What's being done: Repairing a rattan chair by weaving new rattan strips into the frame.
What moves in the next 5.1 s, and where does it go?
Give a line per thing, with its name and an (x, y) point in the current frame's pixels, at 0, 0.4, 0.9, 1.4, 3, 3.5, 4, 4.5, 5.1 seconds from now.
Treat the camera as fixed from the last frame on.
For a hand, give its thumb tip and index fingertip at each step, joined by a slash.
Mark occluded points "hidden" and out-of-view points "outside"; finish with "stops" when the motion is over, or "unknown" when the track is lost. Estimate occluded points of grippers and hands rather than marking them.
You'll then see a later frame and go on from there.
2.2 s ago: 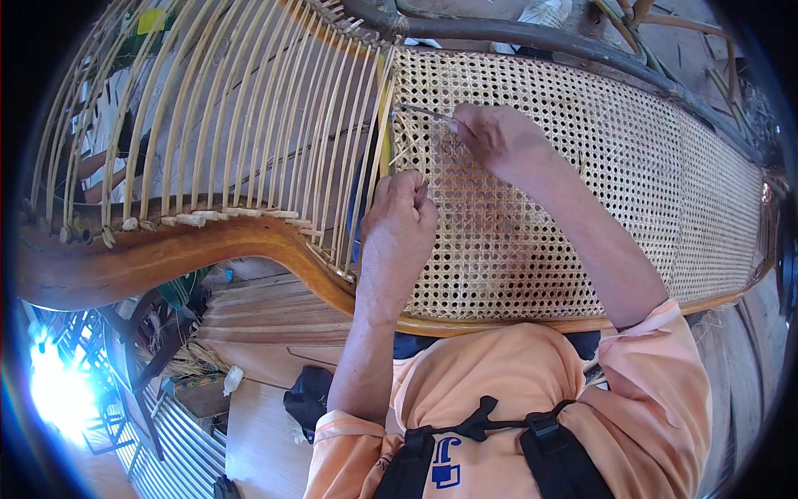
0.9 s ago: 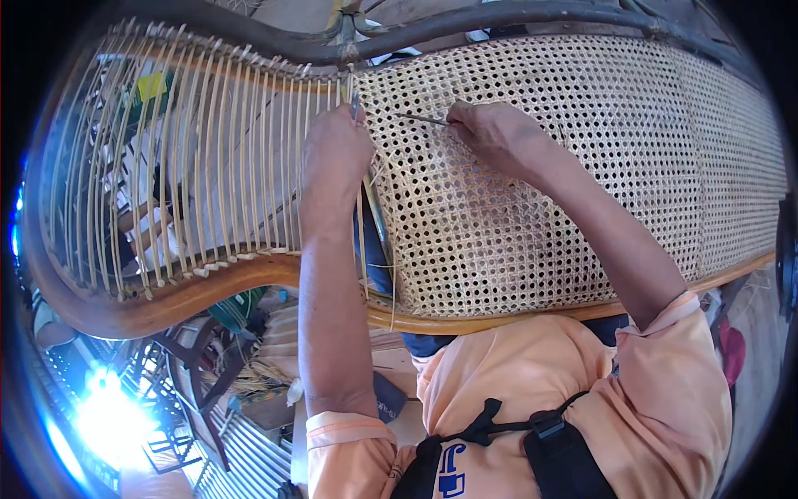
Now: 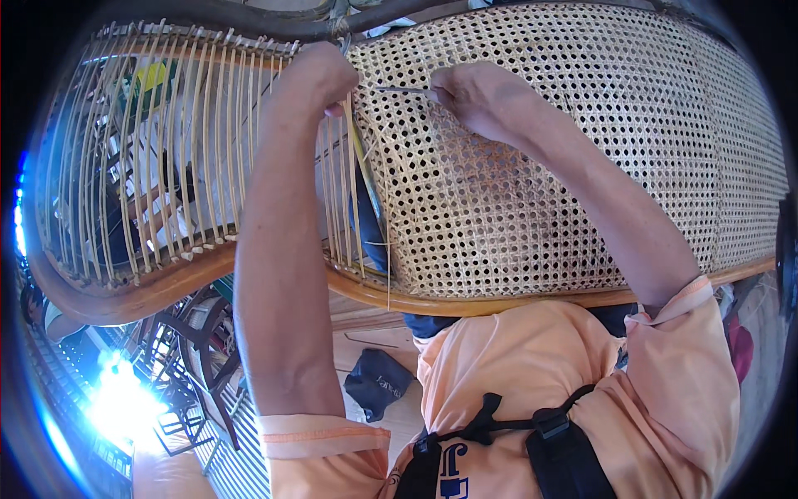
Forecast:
thin metal awl: (409, 90) (396, 85) (382, 80) (391, 79) (391, 91) (415, 72) (448, 50) (433, 72) (491, 147)
left hand: (338, 79)/(335, 95) (335, 99)/(335, 113) (342, 94)/(337, 112) (344, 100)/(332, 114) (332, 108)/(329, 117) (350, 95)/(339, 111) (341, 92)/(342, 101) (341, 100)/(343, 90) (370, 159)/(365, 157)
right hand: (453, 94)/(449, 100) (422, 84)/(433, 89) (403, 65)/(418, 63) (422, 57)/(434, 68) (410, 85)/(434, 83) (353, 81)/(364, 77) (470, 53)/(484, 55) (463, 78)/(472, 79) (510, 171)/(517, 162)

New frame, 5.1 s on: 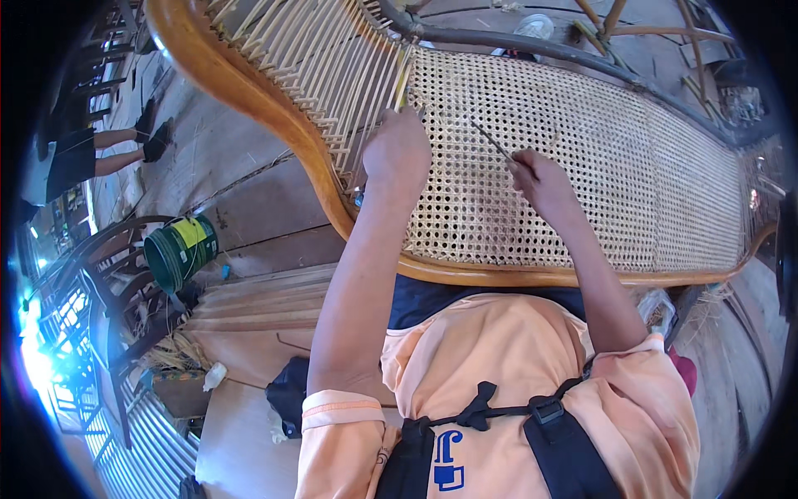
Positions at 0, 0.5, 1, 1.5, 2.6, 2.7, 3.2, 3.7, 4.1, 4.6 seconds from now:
thin metal awl: (499, 146) (581, 223) (581, 336) stops
dark-handled knife: hidden hidden hidden hidden hidden hidden hidden (412, 120) (402, 131) (369, 124)
long rattan strip: hidden hidden hidden hidden hidden hidden (383, 118) (383, 118) (392, 127) (392, 137)
left hand: (411, 123)/(402, 124) (388, 132)/(380, 131) (452, 242)/(439, 254) (475, 275)/(458, 282) (501, 292)/(488, 289) (543, 306)/(527, 298) (523, 240)/(507, 239) (440, 111)/(426, 132) (419, 128)/(414, 137) (392, 115)/(399, 123)
right hand: (510, 165)/(512, 165) (581, 244)/(577, 243) (594, 331)/(597, 328) (651, 313)/(655, 311) (650, 319)/(650, 316) (637, 315)/(639, 312) (528, 240)/(529, 229) (480, 102)/(476, 104) (423, 78)/(421, 79) (417, 86)/(419, 85)

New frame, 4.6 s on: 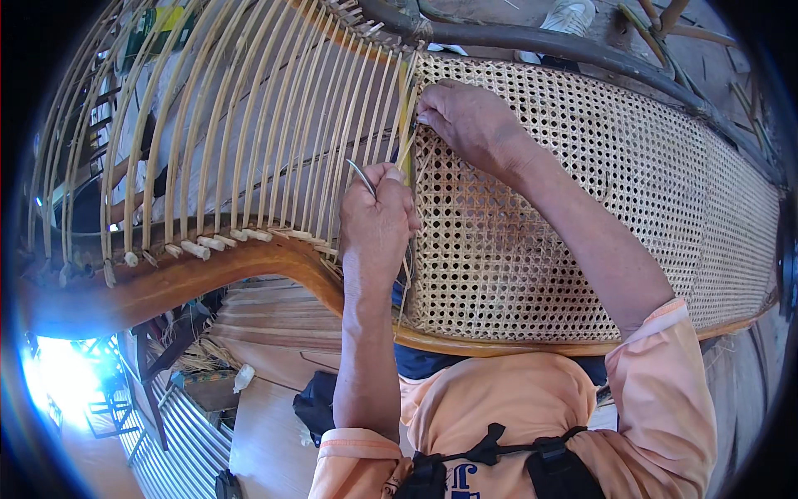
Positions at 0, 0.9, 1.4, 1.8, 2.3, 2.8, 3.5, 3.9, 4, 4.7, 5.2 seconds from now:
dark-handled knife: (367, 183) (412, 308) (401, 312) (397, 289) (378, 307) (382, 305) (376, 322) (386, 328) (388, 329) (386, 331) (382, 325)
black-handled hammer: (626, 407) (626, 407) (626, 407) (626, 407) (626, 407) (622, 392) (629, 447) (497, 325) (486, 305) (482, 263) (550, 313)
long rattan strip: (404, 152) (414, 192) (410, 194) (398, 164) (345, 148) (349, 133) (388, 166) (405, 192) (409, 196) (408, 197) (400, 186)
left hand: (395, 171)/(405, 176) (423, 296)/(423, 293) (417, 299)/(419, 297) (422, 279)/(425, 286) (395, 266)/(393, 273) (397, 265)/(394, 271) (392, 297)/(393, 300) (398, 309)/(395, 316) (400, 312)/(397, 318) (396, 312)/(396, 321) (393, 309)/(391, 317)
right hand: (428, 114)/(431, 111) (429, 110)/(430, 101) (444, 117)/(430, 110) (514, 111)/(504, 86) (626, 362)/(627, 357) (608, 378)/(617, 378) (605, 366)/(616, 356) (478, 244)/(492, 237) (469, 233)/(485, 228) (467, 220)/(481, 217) (535, 267)/(541, 262)

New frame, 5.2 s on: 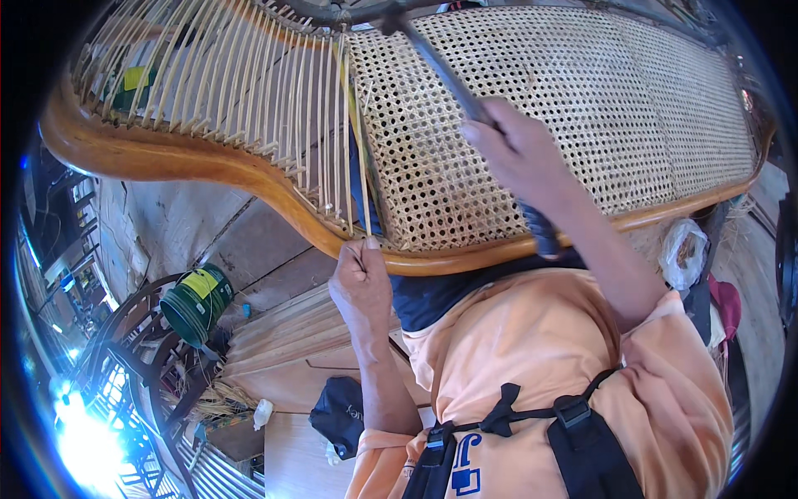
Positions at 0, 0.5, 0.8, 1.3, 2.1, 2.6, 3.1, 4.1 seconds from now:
dark-handled knife: (362, 264) (338, 270) (325, 274) (346, 275) (361, 292) (361, 311) (359, 310) hidden
black-handled hammer: (471, 112) (653, 315) (664, 300) (672, 324) stops
pruning shears: (606, 322) (606, 322) (606, 322) (608, 305) (611, 249) (406, 269) (391, 267) hidden
long rattan strip: (362, 162) (338, 158) (325, 162) (350, 163) (359, 175) (362, 190) (369, 190) (358, 157)
curved rattan offcut: hidden hidden hidden hidden hidden hidden (369, 276) (399, 305)
left hand: (367, 242)/(370, 256) (329, 241)/(330, 244) (330, 234)/(338, 250) (356, 252)/(362, 262) (365, 257)/(376, 274) (368, 282)/(375, 288) (373, 286)/(380, 290) (537, 270)/(528, 260)
right hand: (473, 135)/(484, 141) (627, 321)/(631, 319) (622, 302)/(631, 298) (599, 311)/(601, 304) (599, 259)/(592, 236) (404, 286)/(444, 267) (398, 286)/(434, 270) (595, 195)/(588, 188)

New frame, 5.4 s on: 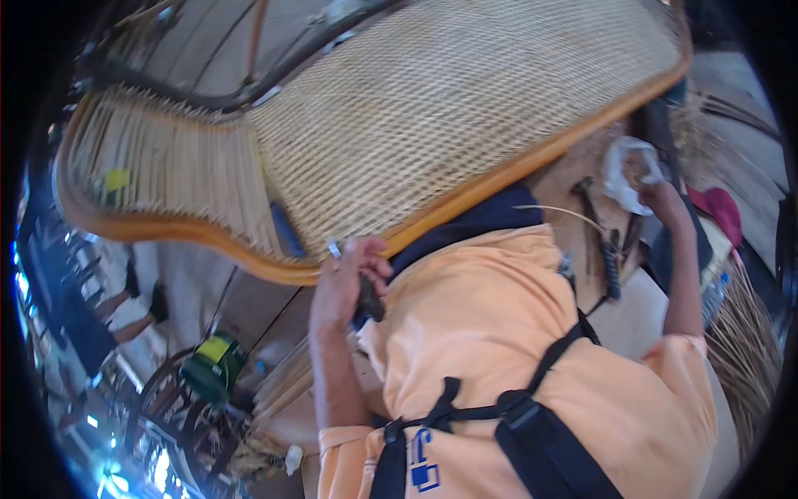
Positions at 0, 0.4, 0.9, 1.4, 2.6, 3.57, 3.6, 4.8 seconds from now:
dark-handled knife: (358, 283) (331, 314) (421, 193) (575, 188) (564, 230) stops
pruning shears: hidden hidden hidden hidden (558, 258) (582, 251) (581, 244) (328, 271)
long rattan strip: (255, 207) (255, 207) (255, 207) (260, 198) (265, 222) (257, 221) (256, 221) (228, 225)
curved rattan offcut: (564, 212) (580, 238) hidden hidden hidden hidden hidden hidden
left hand: (356, 239)/(379, 256) (304, 272)/(325, 271) (305, 193)/(281, 191) (277, 233)/(291, 239) (285, 288)/(294, 296) (293, 284)/(302, 293) (294, 285)/(302, 292) (300, 283)/(316, 296)
right hand: (637, 197)/(638, 196) (631, 214)/(631, 208) (434, 235)/(420, 197) (570, 209)/(576, 193) (552, 170)/(548, 173) (585, 253)/(580, 251) (592, 242)/(587, 240) (312, 285)/(364, 275)

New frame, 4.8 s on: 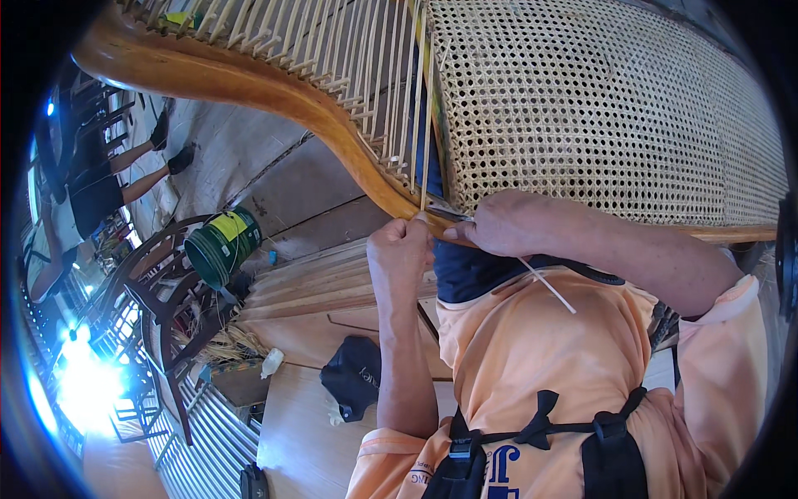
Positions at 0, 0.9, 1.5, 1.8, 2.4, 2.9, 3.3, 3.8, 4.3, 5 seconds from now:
pruning shears: (459, 217) (660, 307) (646, 308) stops
long rattan strip: (428, 125) (482, 120) (482, 120) (482, 120) hidden hidden hidden hidden hidden hidden
short rattan stick: hidden hidden (443, 73) (422, 33) outside outside outside outside outside outside
left hand: (419, 215)/(429, 237) (408, 264)/(405, 243) (438, 45)/(440, 28) (468, 1)/outside (510, 6)/(485, 4) (549, 7)/(546, 7) (531, 9)/(524, 6) outside outside outside
right hand: (444, 231)/(503, 247) (658, 306)/(672, 303) (666, 281)/(671, 267) (586, 100)/(580, 91) outside outside (672, 107)/(657, 93) (724, 240)/(721, 235) (744, 182)/(745, 181) (750, 201)/(749, 196)

